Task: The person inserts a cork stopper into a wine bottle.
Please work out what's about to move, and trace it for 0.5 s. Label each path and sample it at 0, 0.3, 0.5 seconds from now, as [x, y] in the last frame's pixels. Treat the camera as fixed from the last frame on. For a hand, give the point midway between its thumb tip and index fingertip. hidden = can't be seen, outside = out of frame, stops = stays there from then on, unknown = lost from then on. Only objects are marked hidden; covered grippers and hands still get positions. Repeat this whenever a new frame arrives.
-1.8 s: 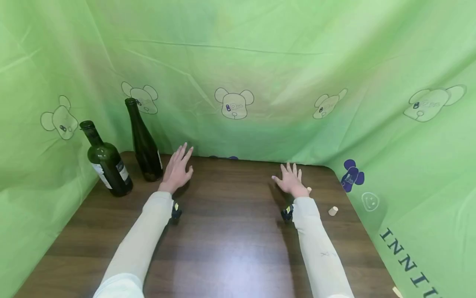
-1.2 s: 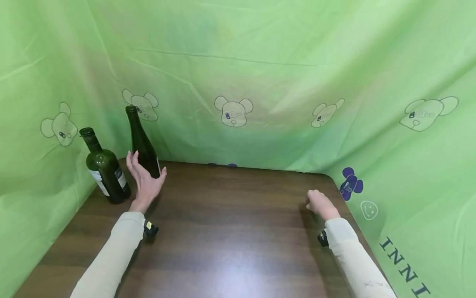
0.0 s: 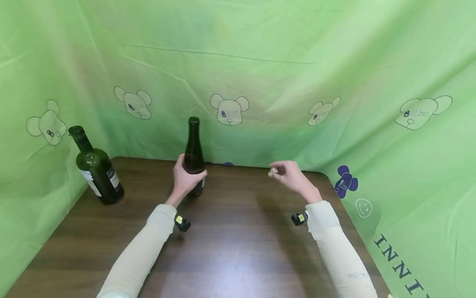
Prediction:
tall slender green wine bottle: [194, 160] [220, 163] [226, 166]
beige cork stopper: [272, 172] [264, 143] [258, 129]
left hand: [203, 164] [229, 168] [236, 171]
right hand: [275, 170] [267, 142] [262, 126]

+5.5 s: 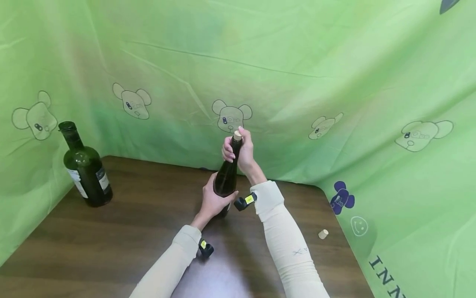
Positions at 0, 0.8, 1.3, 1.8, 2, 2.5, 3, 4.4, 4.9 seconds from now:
right hand: [240, 138] [236, 141] [238, 140] [241, 138] [240, 139] [238, 140] [240, 138] [227, 146] [228, 150]

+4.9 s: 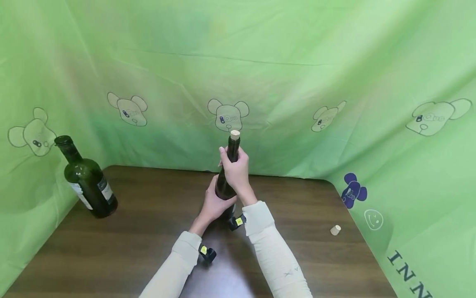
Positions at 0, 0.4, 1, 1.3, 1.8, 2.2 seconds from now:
tall slender green wine bottle: [227, 180] [227, 181] [243, 179] [264, 172] [288, 166] [295, 163]
beige cork stopper: [235, 134] [235, 134] [271, 131] [276, 126] [308, 123] [316, 120]
left hand: [237, 186] [236, 187] [215, 193] [179, 185] [93, 180] [88, 170]
right hand: [225, 151] [226, 152] [255, 143] [268, 140] [298, 136] [306, 132]

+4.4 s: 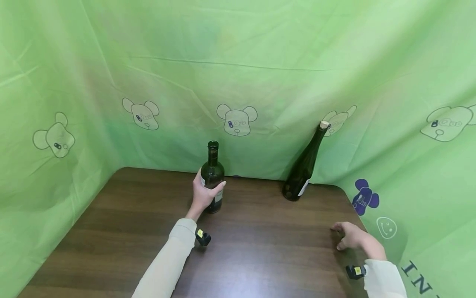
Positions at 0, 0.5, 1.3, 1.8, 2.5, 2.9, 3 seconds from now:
wide green wine bottle with white labels: [213, 179] [217, 178] [236, 182] [240, 184] stops
beige cork stopper: hidden [329, 236] [286, 204] [260, 153] [247, 147] stops
left hand: [223, 175] [228, 175] [247, 180] [252, 181] stops
right hand: [342, 240] [334, 238] [288, 205] [265, 151] [249, 143] stops

